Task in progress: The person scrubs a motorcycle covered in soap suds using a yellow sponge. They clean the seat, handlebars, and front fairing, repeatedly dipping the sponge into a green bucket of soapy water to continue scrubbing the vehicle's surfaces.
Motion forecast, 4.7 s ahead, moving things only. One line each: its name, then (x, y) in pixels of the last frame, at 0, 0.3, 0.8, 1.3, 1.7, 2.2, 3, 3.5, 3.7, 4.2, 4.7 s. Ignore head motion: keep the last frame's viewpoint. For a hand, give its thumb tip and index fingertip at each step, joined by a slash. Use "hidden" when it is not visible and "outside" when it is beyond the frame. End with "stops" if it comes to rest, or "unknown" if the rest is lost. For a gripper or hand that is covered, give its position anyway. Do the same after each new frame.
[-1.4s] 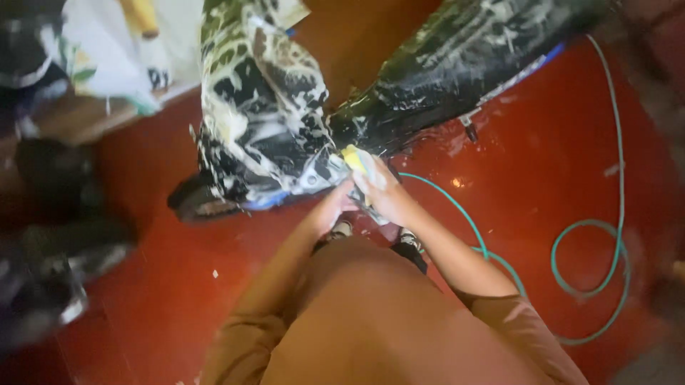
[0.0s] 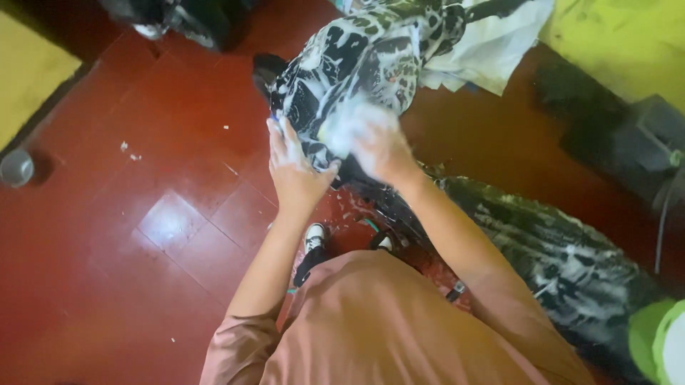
yellow sponge: (342, 128) (341, 136) (378, 75) (342, 113) (347, 68) (329, 125) (374, 87) (363, 105) (358, 127) (398, 81) (365, 130)
black motorcycle handlebar assembly: (375, 70) (375, 64) (390, 43) (386, 41) (391, 45) (392, 43) (394, 44) (398, 45) (403, 49) stops
left hand: (335, 173)/(284, 117) (344, 159)/(291, 111) (361, 157)/(298, 134) (351, 159)/(319, 152) (357, 155)/(326, 175) (353, 156)/(322, 154) (360, 159)/(320, 128) (364, 154)/(325, 131) (364, 154)/(329, 135) (363, 163)/(328, 133) (361, 165)/(327, 132)
right hand: (349, 140)/(345, 134) (348, 142)/(344, 144) (366, 92)/(366, 80) (343, 130)/(341, 123) (342, 95)/(341, 86) (335, 139)/(329, 126) (373, 102)/(370, 93) (370, 113)/(364, 106) (359, 126)/(354, 118) (389, 91)/(385, 86) (376, 129)/(368, 126)

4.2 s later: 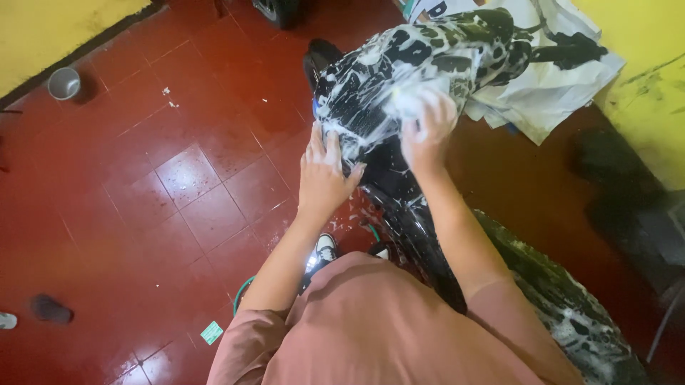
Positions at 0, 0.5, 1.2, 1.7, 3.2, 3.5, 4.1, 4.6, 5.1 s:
yellow sponge: (413, 103) (371, 141) (402, 109) (374, 136) (410, 113) (393, 120) (395, 119) (384, 137) (424, 98)
black motorcycle handlebar assembly: (428, 75) (428, 73) (431, 70) (434, 68) (416, 80) (403, 78) (431, 74) (437, 77) (438, 72)
left hand: (361, 172)/(334, 135) (358, 173)/(334, 134) (367, 168)/(320, 130) (369, 167)/(329, 150) (356, 180)/(319, 150) (350, 179)/(323, 160) (370, 170)/(323, 144) (375, 170)/(334, 138) (372, 171)/(336, 134)
right hand: (402, 110)/(400, 105) (381, 143)/(374, 138) (396, 119)/(396, 116) (376, 129)/(375, 129) (394, 124)/(399, 113) (387, 136)/(385, 122) (388, 134)/(388, 124) (391, 136)/(389, 128) (411, 114)/(420, 100)

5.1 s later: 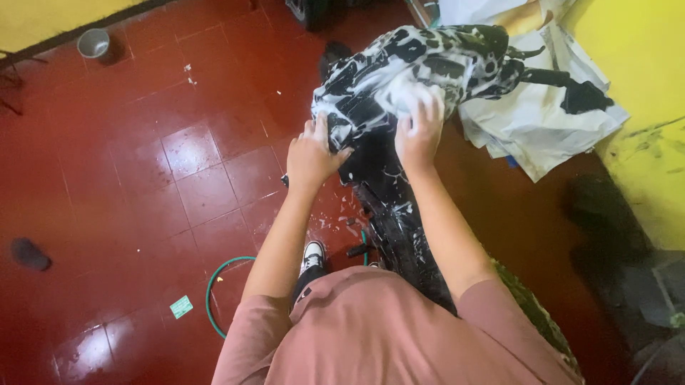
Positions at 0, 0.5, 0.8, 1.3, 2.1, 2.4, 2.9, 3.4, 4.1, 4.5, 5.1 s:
yellow sponge: (409, 98) (368, 126) (357, 125) (364, 114) (398, 97) (399, 99) (343, 118) (384, 143) (421, 243) outside outside
black motorcycle handlebar assembly: (424, 75) (422, 70) (420, 62) (413, 61) (417, 69) (415, 68) (404, 58) (384, 55) (405, 130) stops
left hand: (349, 157)/(322, 115) (353, 152)/(314, 110) (356, 151)/(316, 127) (347, 141)/(316, 109) (326, 123)/(321, 110) (321, 121)/(319, 133) (308, 114)/(307, 120) (303, 78)/(298, 89) (397, 245)/(400, 242) (500, 370)/(509, 363) outside
right hand: (395, 111)/(405, 99) (373, 135)/(370, 128) (364, 133)/(364, 132) (368, 124)/(367, 125) (381, 117)/(385, 104) (382, 118)/(386, 106) (348, 131)/(346, 127) (386, 152)/(386, 135) (439, 241)/(426, 229) outside/(581, 384) outside

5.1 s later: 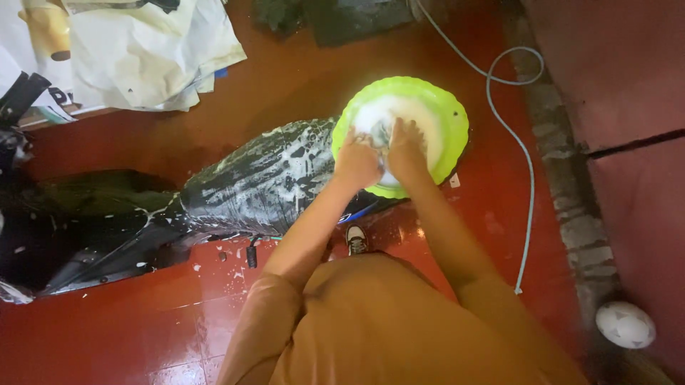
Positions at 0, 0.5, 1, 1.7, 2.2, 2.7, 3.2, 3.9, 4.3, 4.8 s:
yellow sponge: (390, 137) (386, 129) (235, 126) (32, 163) outside (15, 180) (33, 197) (29, 208) outside (4, 188)
left hand: (385, 165)/(378, 155) (382, 157)/(375, 145) (223, 160)/(212, 148) outside outside (70, 214)/(7, 208) (79, 206)/(43, 191) (65, 220)/(49, 195) (73, 216)/(51, 195) (73, 210)/(49, 192)
right hand: (388, 147)/(402, 118) (391, 141)/(400, 114) (228, 122)/(229, 126) (18, 152)/(22, 150) (15, 163)/(1, 151) (14, 197)/(2, 196) (44, 204)/(30, 184) outside/(11, 209) outside (12, 148)/outside

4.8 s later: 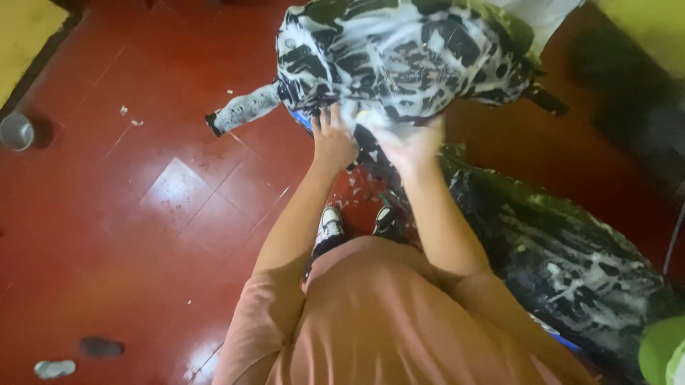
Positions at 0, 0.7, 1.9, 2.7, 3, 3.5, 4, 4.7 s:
yellow sponge: (383, 122) (397, 117) hidden (389, 114) (384, 126) (386, 122) hidden hidden
left hand: (351, 144)/(350, 117) (358, 147)/(350, 110) (349, 143)/(343, 138) (357, 123)/(340, 91) (346, 114)/(337, 96) (355, 115)/(342, 98) (328, 102)/(322, 101) (281, 98)/(291, 107)
right hand: (431, 105)/(395, 86) (438, 90)/(398, 68) (371, 110)/(354, 97) (377, 115)/(397, 107) (364, 120)/(368, 103) (358, 105)/(374, 102) (317, 99)/(330, 99) (305, 80)/(311, 84)

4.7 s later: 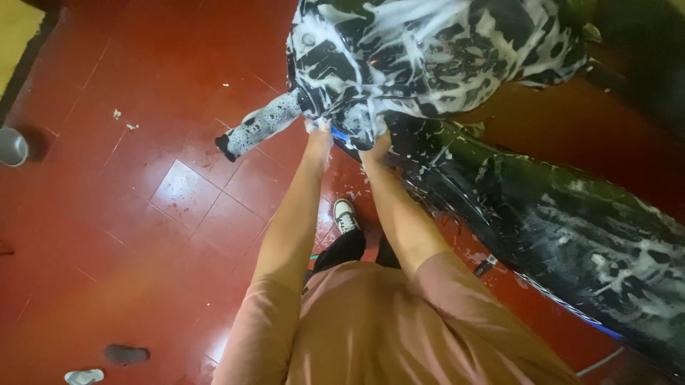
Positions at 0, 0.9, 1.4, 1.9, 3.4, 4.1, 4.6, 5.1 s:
yellow sponge: hidden hidden (415, 114) (415, 119) (460, 83) (436, 115) (446, 103) (417, 154)
black motorcycle handlebar assembly: (433, 51) (433, 51) (433, 51) (433, 51) (466, 80) (485, 66) (460, 68) (464, 75)
left hand: (320, 110)/(328, 117) (321, 112)/(325, 110) (385, 120)/(378, 119) (388, 125)/(387, 99) (391, 76)/(344, 44) (417, 172)/(364, 113) (395, 164)/(357, 135) (404, 179)/(391, 166)
right hand: (355, 96)/(357, 98) (361, 86)/(352, 90) (418, 105)/(411, 104) (439, 106)/(435, 102) (443, 100)/(468, 62) (448, 125)/(454, 106) (432, 116)/(427, 103) (410, 160)/(416, 155)

